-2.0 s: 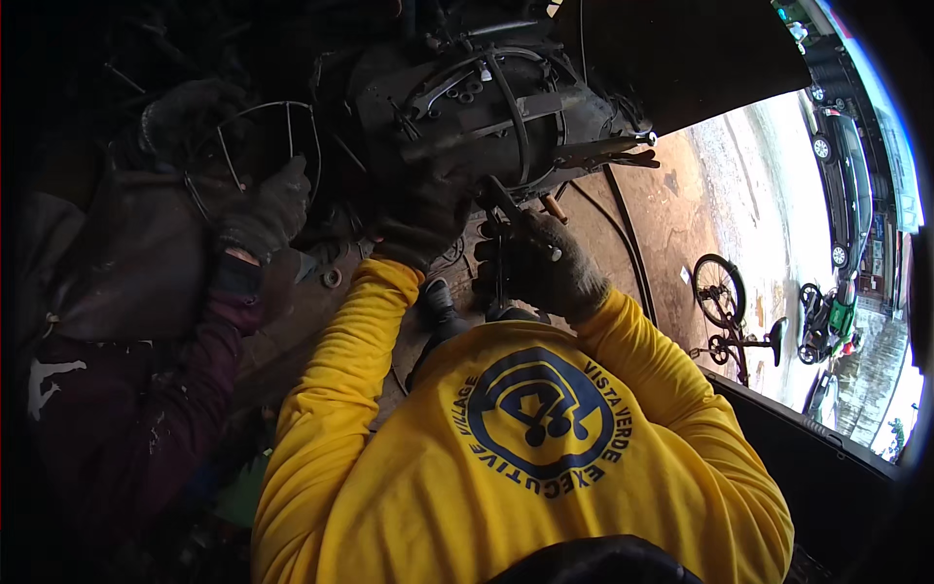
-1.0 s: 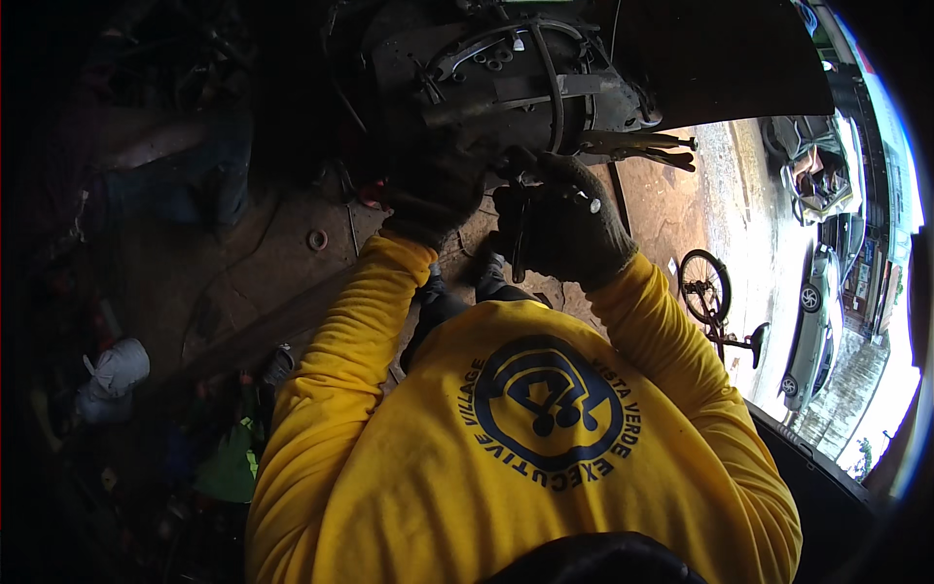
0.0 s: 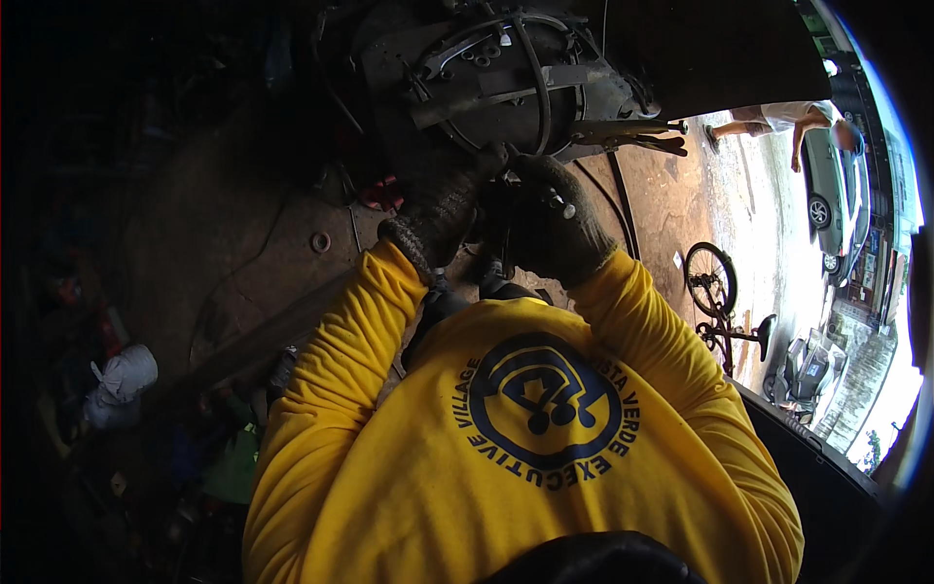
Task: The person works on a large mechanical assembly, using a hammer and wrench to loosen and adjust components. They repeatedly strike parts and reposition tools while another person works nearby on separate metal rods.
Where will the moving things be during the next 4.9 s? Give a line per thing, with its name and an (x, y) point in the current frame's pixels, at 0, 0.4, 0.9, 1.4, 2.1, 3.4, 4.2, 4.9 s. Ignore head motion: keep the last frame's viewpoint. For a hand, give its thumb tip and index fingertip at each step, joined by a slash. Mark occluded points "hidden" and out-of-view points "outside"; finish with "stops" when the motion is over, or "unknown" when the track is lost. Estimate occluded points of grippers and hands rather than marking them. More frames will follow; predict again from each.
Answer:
left hand: (491, 190)/(503, 151) (515, 153)/(539, 157) (522, 177)/(513, 167) (471, 145)/(449, 125) (463, 152)/(449, 127) (509, 206)/(532, 186) (463, 236)/(466, 234) (528, 282)/(514, 278)
right hand: (497, 215)/(500, 175) (500, 217)/(496, 162) (529, 176)/(494, 200) (542, 163)/(502, 193) (510, 213)/(503, 183) (513, 234)/(512, 146) (575, 241)/(563, 242) (636, 278)/(630, 280)

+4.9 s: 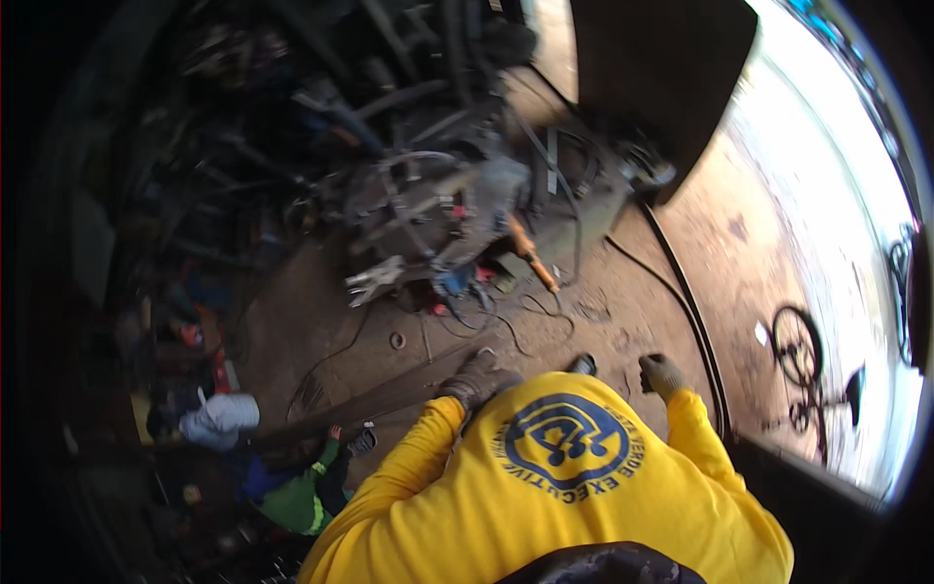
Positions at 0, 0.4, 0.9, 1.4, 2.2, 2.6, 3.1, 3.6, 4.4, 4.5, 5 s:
right hand: (639, 357)/(638, 361) (641, 399)/(632, 411) (608, 451)/(595, 461) (634, 436)/(623, 446) (681, 285)/(677, 291) (641, 266)/(638, 274) (620, 270)/(620, 279) (623, 267)/(627, 273) (584, 197)/(589, 202) (575, 193)/(578, 197) (431, 127)/(422, 119)

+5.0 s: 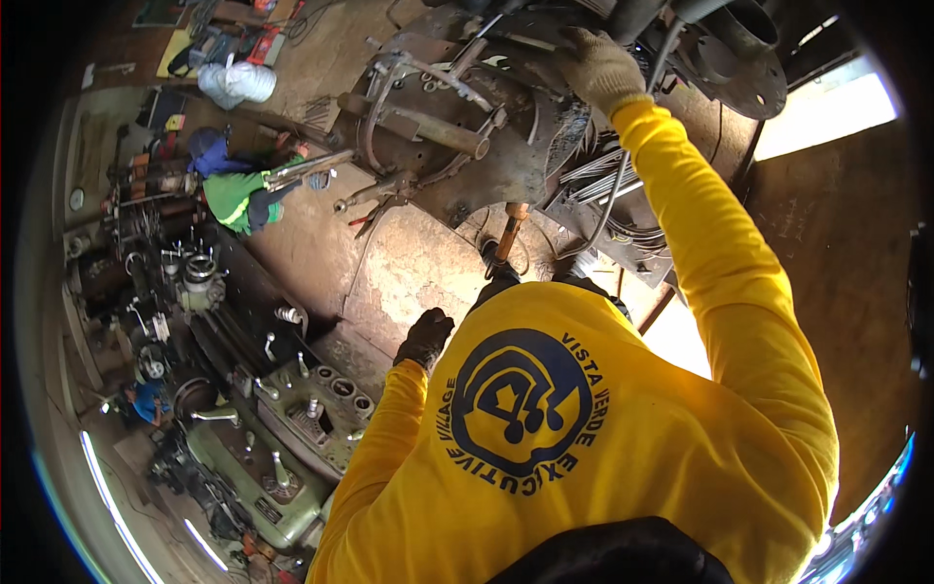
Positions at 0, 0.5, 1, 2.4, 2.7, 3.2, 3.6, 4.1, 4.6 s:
metal-handled hammer: (537, 44) (541, 44) (585, 40) (601, 130) (541, 170) (498, 165) (520, 183) (520, 197) (526, 159)
left hand: (450, 323)/(445, 324) (454, 350)/(450, 353) (456, 341)/(454, 344) (280, 215)/(277, 204) (315, 119)/(314, 106) (374, 94)/(375, 81) stops
right hand: (557, 51)/(568, 30) (562, 51)/(563, 45) (553, 34)/(565, 44) (595, 202)/(588, 182) (537, 219)/(546, 207) (490, 221)/(508, 205) (513, 233)/(519, 226) (478, 236)/(497, 216) (495, 214)/(500, 200)

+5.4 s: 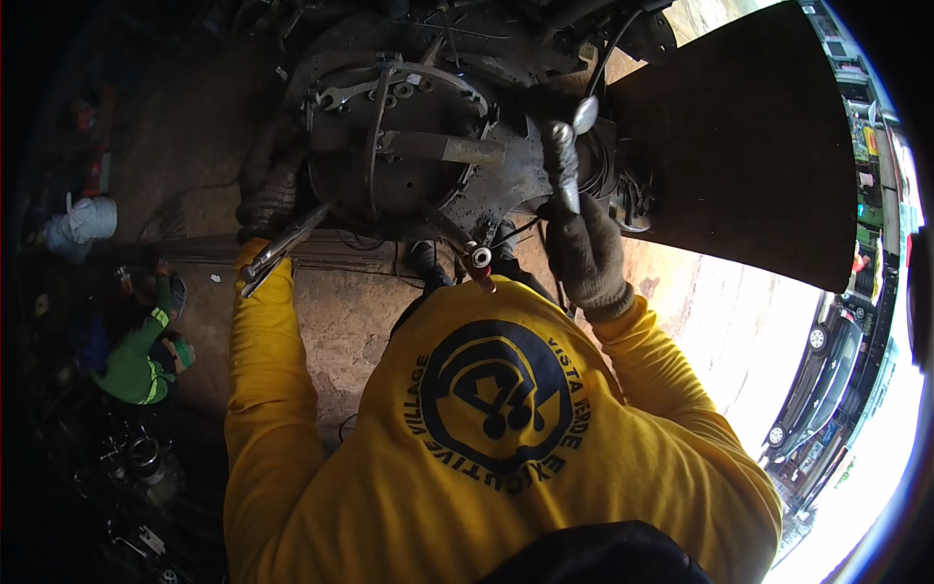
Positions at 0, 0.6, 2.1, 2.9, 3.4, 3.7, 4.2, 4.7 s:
metal-handled hammer: (563, 158) (570, 141) (184, 140) (137, 184) (229, 147) (265, 180) (264, 170) (214, 132)
left hand: (305, 138)/(296, 125) (294, 131)/(281, 111) (203, 212)/(211, 198) (182, 237)/(182, 213) (221, 217)/(227, 206) (257, 234)/(241, 229) (251, 227)/(244, 226) (223, 200)/(219, 199)
right hand: (568, 216)/(547, 209) (573, 199)/(550, 197) (490, 165)/(493, 132) (482, 173)/(493, 133) (488, 170)/(492, 134) (489, 162)/(491, 128) (490, 168)/(490, 136) (497, 152)/(495, 125)

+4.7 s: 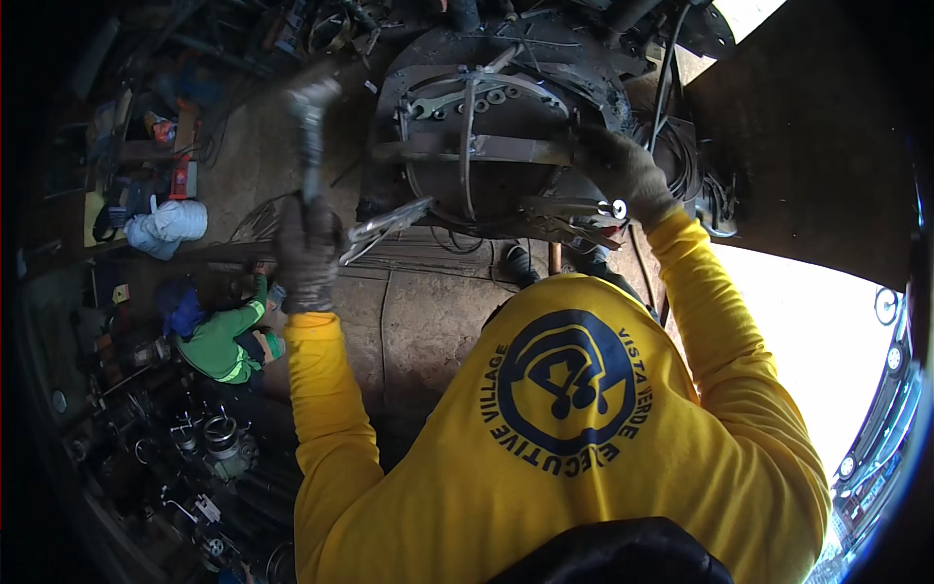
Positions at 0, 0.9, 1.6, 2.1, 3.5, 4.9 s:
metal-handled hammer: (311, 140) (624, 165) (613, 169) (625, 159) (529, 63) (565, 71)
left hand: (324, 199)/(320, 199) (396, 138)/(375, 119) (400, 137)/(381, 131) (397, 125)/(378, 124) (451, 330)/(444, 320) (603, 252)/(607, 219)
right hand: (577, 153)/(573, 128) (629, 209)/(618, 197) (624, 204)/(613, 203) (642, 193)/(624, 195) (528, 66)/(521, 49) (629, 236)/(634, 229)

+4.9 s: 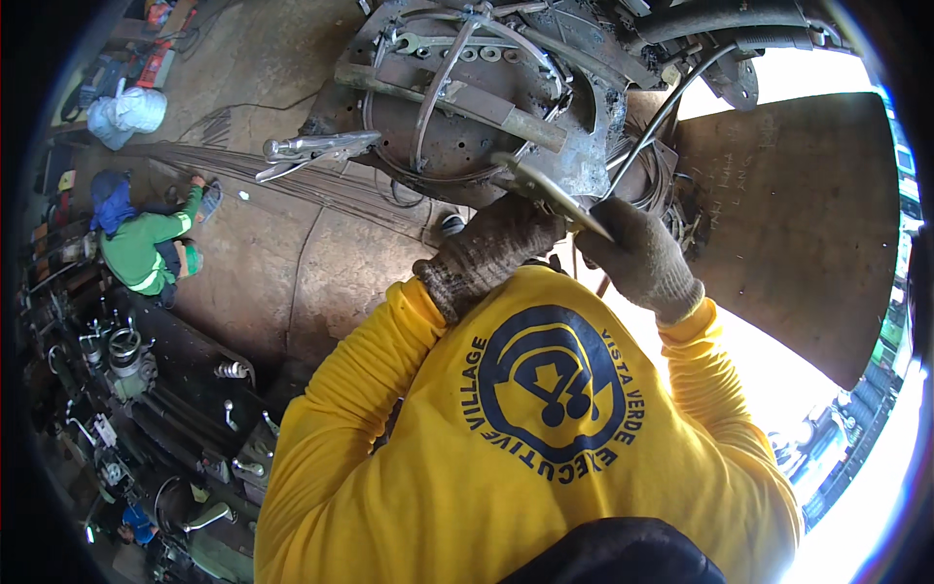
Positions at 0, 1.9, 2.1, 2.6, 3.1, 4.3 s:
yellow locking pliers with red lever: (552, 199) (483, 220) (479, 207) (496, 222) stops
left hand: (548, 247)/(564, 215) (503, 220)/(532, 219) (507, 239)/(520, 201) (490, 218)/(514, 204) (329, 175)/(320, 156) (239, 176)/(224, 169)
right hand: (584, 240)/(590, 235) (534, 310)/(500, 258) (527, 300)/(496, 269) (530, 227)/(515, 228) (609, 239)/(591, 241) (605, 293)/(602, 303)

